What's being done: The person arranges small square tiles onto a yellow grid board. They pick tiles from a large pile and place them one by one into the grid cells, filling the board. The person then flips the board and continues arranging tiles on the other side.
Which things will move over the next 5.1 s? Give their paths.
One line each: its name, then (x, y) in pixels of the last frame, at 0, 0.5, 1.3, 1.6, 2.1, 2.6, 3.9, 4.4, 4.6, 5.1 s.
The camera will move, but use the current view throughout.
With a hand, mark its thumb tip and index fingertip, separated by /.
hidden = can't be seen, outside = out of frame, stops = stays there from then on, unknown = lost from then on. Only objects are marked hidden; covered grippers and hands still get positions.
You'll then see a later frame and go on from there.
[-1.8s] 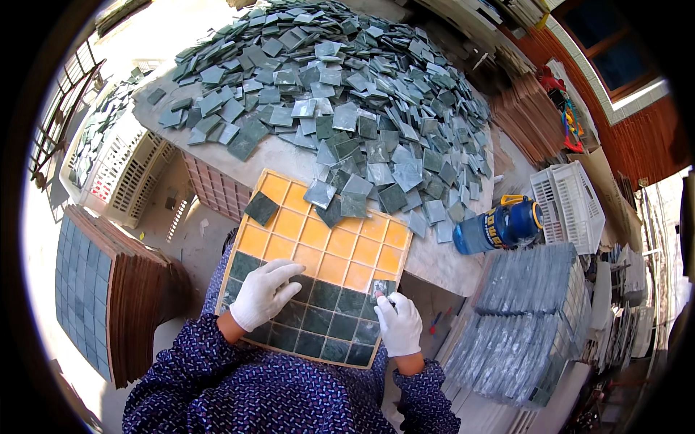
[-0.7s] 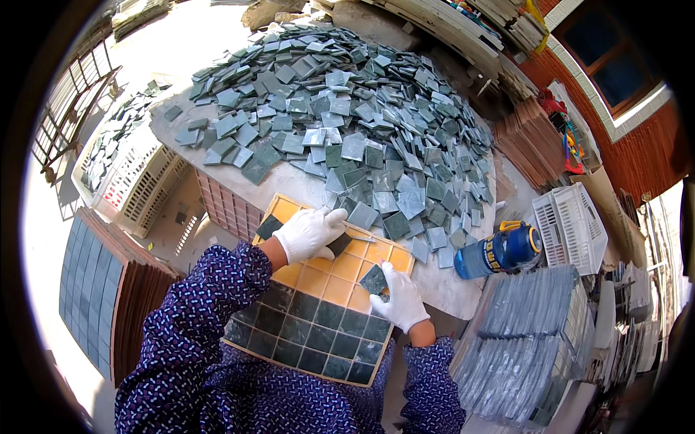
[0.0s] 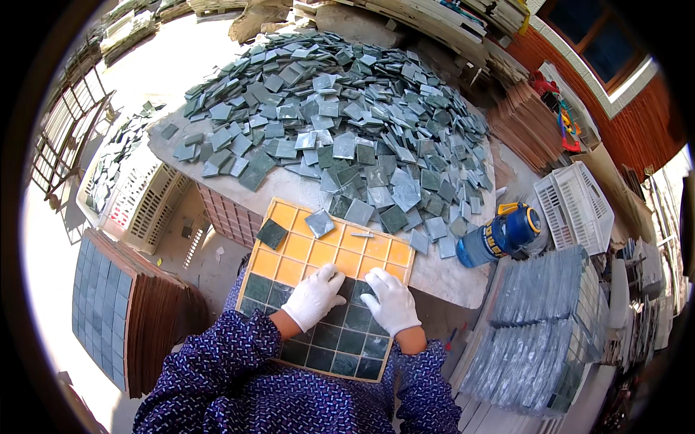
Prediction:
grey-green square tile: (359, 213) (359, 213) (359, 213) (359, 213) (359, 213) (320, 276) (295, 270) (316, 279) stops
dark green square tile: hidden hidden hidden hidden hidden hidden hidden (292, 205) (283, 211) (281, 213)
small thin metal blade: (363, 235) (365, 235) (356, 262) (351, 275) hidden hidden hidden hidden hidden hidden
left hand: (343, 301)/(341, 278) (369, 324)/(373, 281) (367, 334)/(371, 294) (341, 286)/(347, 270) (109, 147)/(116, 151) (325, 244)/(323, 213) (251, 265)/(252, 255) (284, 252)/(269, 221) (278, 252)/(266, 228) (286, 250)/(273, 220)
right hand: (365, 294)/(367, 276) (374, 245)/(379, 231) (409, 253)/(412, 250) (356, 280)/(361, 271) (392, 225)/(407, 220) (329, 278)/(332, 263) (307, 268)/(311, 258) (315, 202)/(314, 194) (300, 209)/(301, 200) (340, 187)/(363, 165)

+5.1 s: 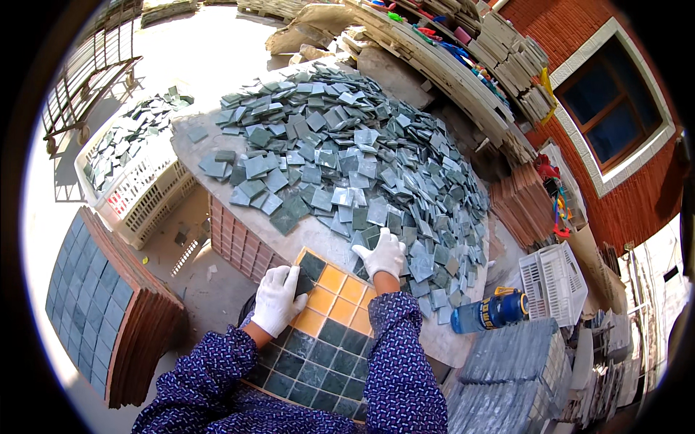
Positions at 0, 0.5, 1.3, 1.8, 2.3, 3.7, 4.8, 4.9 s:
dark green square tile: hidden (319, 293) (311, 320) stops
grey-green square tile: hidden hidden (360, 291) (360, 291) (357, 291) (346, 288) (321, 304) (319, 300)
left hand: (301, 296)/(294, 267) (306, 255)/(301, 231) (273, 317)/(284, 291) (285, 324)/(292, 297) (296, 339)/(295, 302) (289, 348)/(283, 311) (312, 317)/(325, 286) (307, 317)/(317, 285)
right hand: (358, 246)/(383, 229) (318, 305)/(327, 274) (311, 331)/(318, 309) (313, 330)/(322, 307) (355, 296)/(361, 283) (359, 280)/(355, 275) (374, 290)/(388, 275) (381, 283)/(399, 270)

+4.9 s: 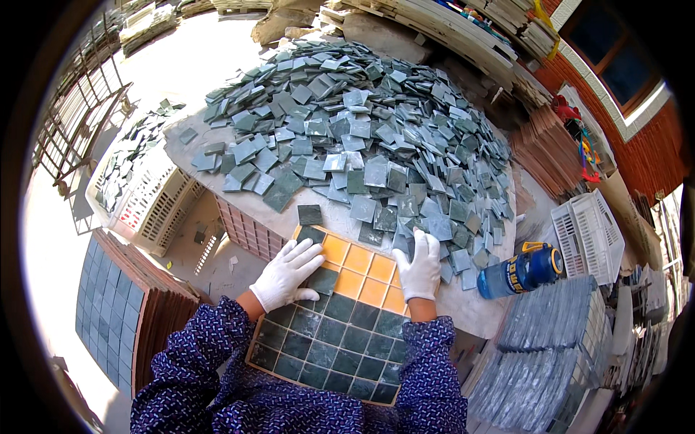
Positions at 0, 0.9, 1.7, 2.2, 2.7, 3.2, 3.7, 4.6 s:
grey-green square tile: (323, 280) (323, 280) (323, 280) (325, 279) (314, 336) (318, 354) (314, 355) (319, 351)
veined green square tile: hidden (412, 235) (348, 281) stops
left hand: (317, 295)/(323, 260) (351, 356)/(357, 315) (333, 349)/(328, 312) (320, 332)/(316, 305) (310, 342)/(308, 333) (312, 339)/(316, 359) (315, 341)/(312, 345) (307, 338)/(319, 340)
right hand: (395, 250)/(413, 233) (404, 247)/(416, 221) (344, 287)/(352, 270) (335, 283)/(343, 271) (327, 339)/(332, 331) (331, 338)/(325, 346) (328, 335)/(329, 344) (336, 332)/(330, 340)

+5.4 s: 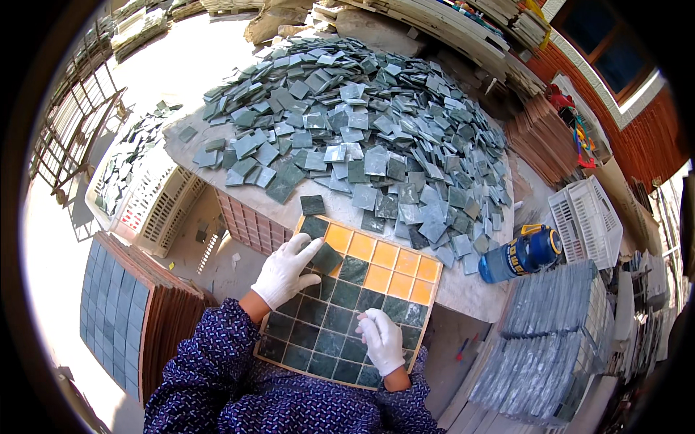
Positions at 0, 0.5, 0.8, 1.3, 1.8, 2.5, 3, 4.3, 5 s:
light blue-grey square tile: hidden hidden hidden hidden hidden hidden (372, 268) (397, 285) (397, 287)
left hand: (318, 278)/(322, 243) (323, 278)/(327, 246) (308, 254)/(310, 233) (302, 277)/(305, 259) (320, 283)/(325, 266) (397, 225)/(399, 202) (366, 278)/(375, 253) (389, 292)/(401, 272) (389, 268)/(396, 244)
right hand: (365, 319)/(360, 317) (412, 271)/(411, 270) (412, 217)/(425, 209) (414, 213)/(420, 203) (393, 264)/(394, 258) (426, 212)/(444, 205) (406, 280)/(420, 259) (455, 264)/(462, 251) (427, 272)/(437, 249)

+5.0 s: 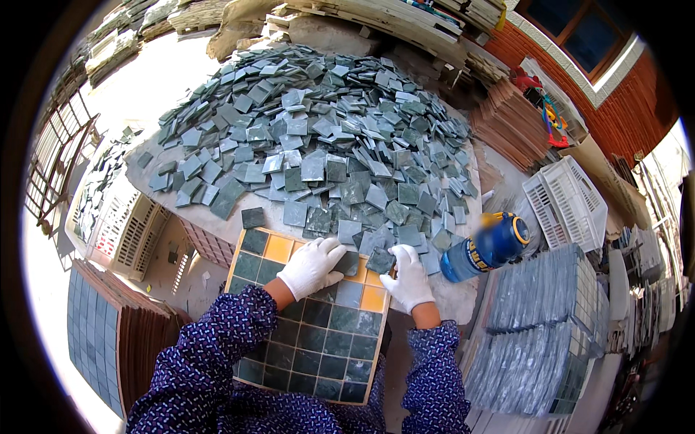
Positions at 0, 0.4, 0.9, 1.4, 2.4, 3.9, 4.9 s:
grey-green square tile: (346, 263) (353, 268) (375, 298) (371, 298) (371, 298) hidden hidden
left hand: (339, 275)/(343, 249) (344, 279)/(353, 253) (365, 313)/(373, 287) (338, 308)/(345, 276) (347, 295)/(350, 280) (330, 333)/(333, 305) (344, 292)/(345, 260)
right hand: (384, 275)/(391, 250) (381, 286)/(386, 265) (393, 283)/(400, 267) (368, 307)/(382, 275) (401, 249)/(421, 239) (363, 285)/(371, 257) (382, 272)/(389, 254)

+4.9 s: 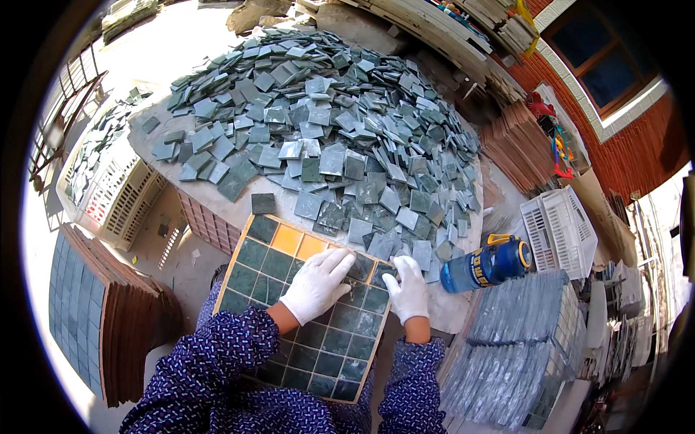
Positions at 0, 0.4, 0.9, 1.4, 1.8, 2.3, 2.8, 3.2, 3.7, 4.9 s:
dark green square tile: hidden hidden hidden (360, 215) (346, 255) (343, 257) hidden hidden hidden (337, 254)
dark green square tile: hidden hidden hidden hidden hidden hidden (341, 211) (298, 236) hidden (287, 236)
left hand: (347, 290)/(353, 258) (363, 298)/(358, 255) (364, 298)/(362, 261) (333, 225)/(342, 201) (310, 260)/(317, 234) (323, 278)/(328, 245) (348, 319)/(352, 277) (307, 341)/(306, 299) (315, 261)/(315, 222) (249, 325)/(238, 287)
right hand: (385, 275)/(394, 257) (378, 274)/(390, 256) (371, 250)/(381, 231) (352, 225)/(370, 205) (346, 269)/(354, 243) (343, 241)/(354, 224) (337, 222)/(353, 199) (304, 251)/(305, 228) (339, 280)/(346, 247) (351, 284)/(378, 256)

